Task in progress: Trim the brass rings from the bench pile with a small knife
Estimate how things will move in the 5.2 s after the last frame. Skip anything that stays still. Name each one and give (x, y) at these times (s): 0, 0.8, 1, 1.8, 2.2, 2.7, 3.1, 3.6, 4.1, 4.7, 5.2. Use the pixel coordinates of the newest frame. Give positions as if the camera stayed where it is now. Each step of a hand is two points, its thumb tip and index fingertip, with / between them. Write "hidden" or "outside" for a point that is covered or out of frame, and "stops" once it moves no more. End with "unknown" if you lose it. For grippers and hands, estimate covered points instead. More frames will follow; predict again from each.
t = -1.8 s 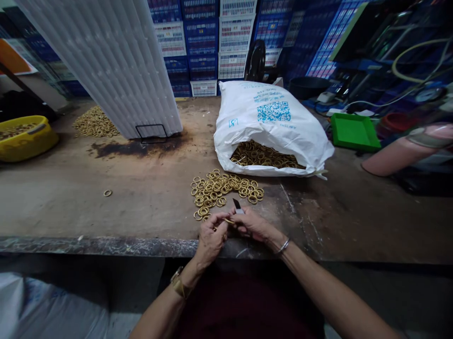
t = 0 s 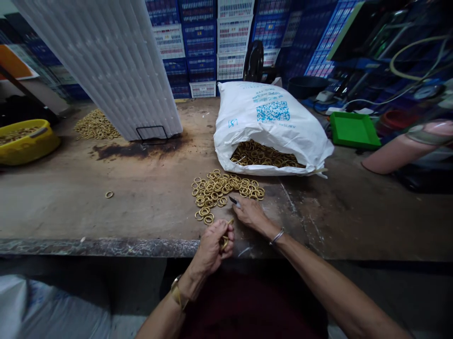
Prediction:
small knife: (235, 202) (228, 197) (226, 199) (241, 209) (240, 210) (234, 224) (232, 223) (230, 201) (228, 199) (240, 210) (239, 208)
handful of brass rings: (224, 244) (216, 234) (218, 234) (223, 235) (227, 241) (226, 240) (226, 239) (220, 243) (216, 239) (221, 239) (225, 240)
brass ring: hidden (220, 203) (221, 204) (228, 218) (230, 224) (228, 218) (225, 220) (225, 231) hidden hidden hidden
left hand: (227, 221)/(229, 230) (221, 217)/(220, 223) (224, 217)/(221, 221) (225, 216)/(224, 219) (232, 220)/(230, 226) (227, 219)/(226, 224) (226, 219)/(225, 225) (223, 222)/(225, 231) (220, 223)/(220, 227) (227, 218)/(226, 223) (228, 218)/(228, 221)
right hand: (236, 206)/(232, 206) (229, 202)/(226, 200) (229, 204)/(226, 204) (231, 217)/(232, 216) (230, 216)/(232, 217) (236, 229)/(233, 231) (235, 228)/(231, 229) (228, 204)/(227, 202) (230, 204)/(227, 202) (230, 214)/(231, 216) (228, 214)/(231, 216)

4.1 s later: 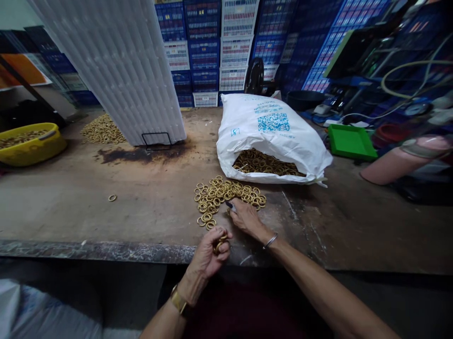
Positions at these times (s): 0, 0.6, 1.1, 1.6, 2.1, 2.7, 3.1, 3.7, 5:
small knife: (231, 205) (243, 216) (242, 215) (245, 217) (233, 230) (219, 204) (233, 206) (253, 223) (243, 229)
brass ring: hidden (231, 227) (231, 226) (232, 224) (228, 226) (228, 237) hidden hidden hidden
brass ring: hidden hidden hidden hidden hidden hidden (227, 207) (237, 233) (233, 242)
left hand: (224, 229)/(223, 233) (230, 224)/(229, 230) (231, 225)/(231, 227) (230, 224)/(230, 229) (228, 226)/(229, 232) (225, 231)/(227, 240) (224, 232)/(231, 230) (226, 234)/(225, 236) (236, 248)/(235, 245)
right hand: (233, 211)/(230, 208) (233, 220)/(234, 222) (231, 220)/(234, 223) (236, 220)/(237, 224) (237, 233)/(234, 234) (219, 208)/(217, 206) (227, 208)/(226, 210) (241, 231)/(242, 229) (231, 235)/(233, 237)

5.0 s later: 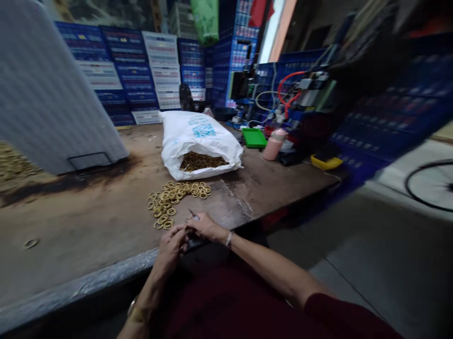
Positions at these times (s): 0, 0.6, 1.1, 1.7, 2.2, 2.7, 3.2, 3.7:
small knife: (194, 215) (192, 213) (191, 225) (208, 194) (205, 199) (196, 210) (195, 209) (190, 221)
brass ring: hidden hidden hidden (202, 195) (199, 203) (187, 216) stops
left hand: (188, 228)/(189, 229) (180, 227)/(182, 233) (183, 222)/(185, 229) (184, 218)/(187, 226) (184, 216)/(184, 221) stops
right hand: (186, 222)/(188, 225) (184, 221)/(186, 225) (192, 229)/(191, 234) (205, 197)/(205, 192) (202, 201)/(201, 201) (189, 213)/(190, 216) (188, 212)/(189, 215) (194, 224)/(191, 227)

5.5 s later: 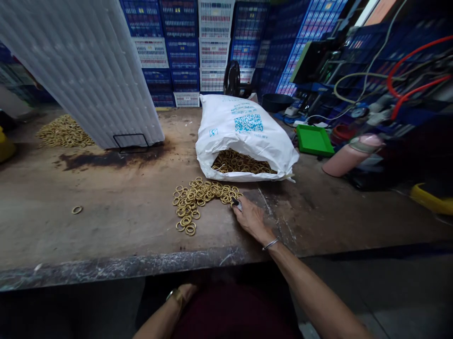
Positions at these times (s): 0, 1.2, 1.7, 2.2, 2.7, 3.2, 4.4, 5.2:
small knife: (237, 204) (224, 220) (218, 232) (226, 208) (229, 196) (222, 220) (216, 230) (216, 225)
brass ring: (233, 204) (215, 231) (211, 226) (218, 238) (204, 244) hidden hidden hidden
brass ring: hidden hidden hidden hidden hidden (209, 222) (209, 227) (209, 232)
left hand: (203, 258)/(209, 254) (216, 230)/(217, 235) (214, 229)/(214, 235) (217, 239)/(220, 244) (204, 230)/(206, 237) (205, 221)/(206, 223) (207, 228)/(210, 235) (209, 229)/(210, 238)
right hand: (236, 206)/(237, 202) (216, 224)/(216, 226) (223, 238)/(217, 241) (229, 213)/(224, 210) (227, 198)/(226, 197) (215, 221)/(214, 222) (216, 234)/(217, 238) (219, 229)/(216, 232)

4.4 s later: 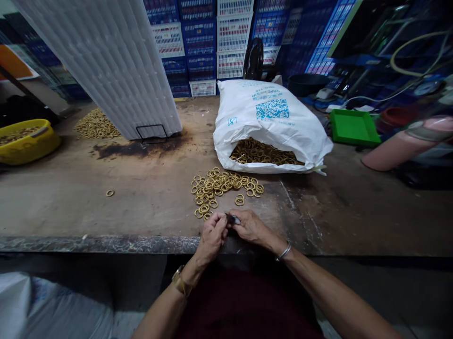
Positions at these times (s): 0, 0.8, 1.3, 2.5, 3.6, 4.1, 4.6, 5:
small knife: (234, 219) (234, 215) (240, 197) (236, 218) (244, 196) (238, 204) (241, 204) (237, 208)
brass ring: (239, 202) (239, 202) (239, 201) (228, 216) hidden hidden hidden hidden
brass ring: (241, 198) (241, 198) (241, 198) (241, 198) (241, 199) (228, 216) (232, 220) (230, 222)
left hand: (226, 216)/(228, 224) (228, 217)/(228, 226) (224, 217)/(225, 216) (226, 215)/(226, 220) (221, 217)/(223, 221) (229, 222)/(228, 214) (232, 225)/(233, 220) (231, 220)/(230, 222)
right hand: (234, 223)/(234, 227) (237, 219)/(233, 222) (242, 201)/(239, 198) (235, 221)/(233, 224) (242, 200)/(243, 195) (230, 215)/(232, 214) (230, 214)/(234, 217) (225, 214)/(228, 217)

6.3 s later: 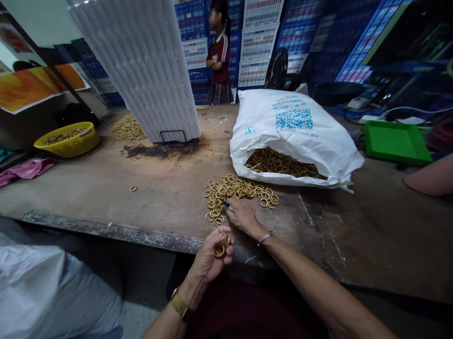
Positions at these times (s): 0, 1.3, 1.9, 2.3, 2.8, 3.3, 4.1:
small knife: (228, 205) (254, 220) (245, 234) (244, 233) (222, 219) (239, 217) (245, 215)
small handful of brass rings: (220, 249) (236, 247) (227, 249) (221, 251) (212, 253) hidden hidden
left hand: (225, 233)/(228, 231) (245, 230)/(243, 233) (239, 228)/(238, 234) (239, 232)/(238, 241) (218, 237)/(219, 240) (221, 225)/(219, 227) (235, 227)/(235, 233)
right hand: (229, 209)/(229, 207) (245, 225)/(246, 227) (247, 239)/(243, 243) (247, 237)/(243, 242) (223, 224)/(221, 220) (232, 217)/(231, 215) (236, 220)/(237, 224)

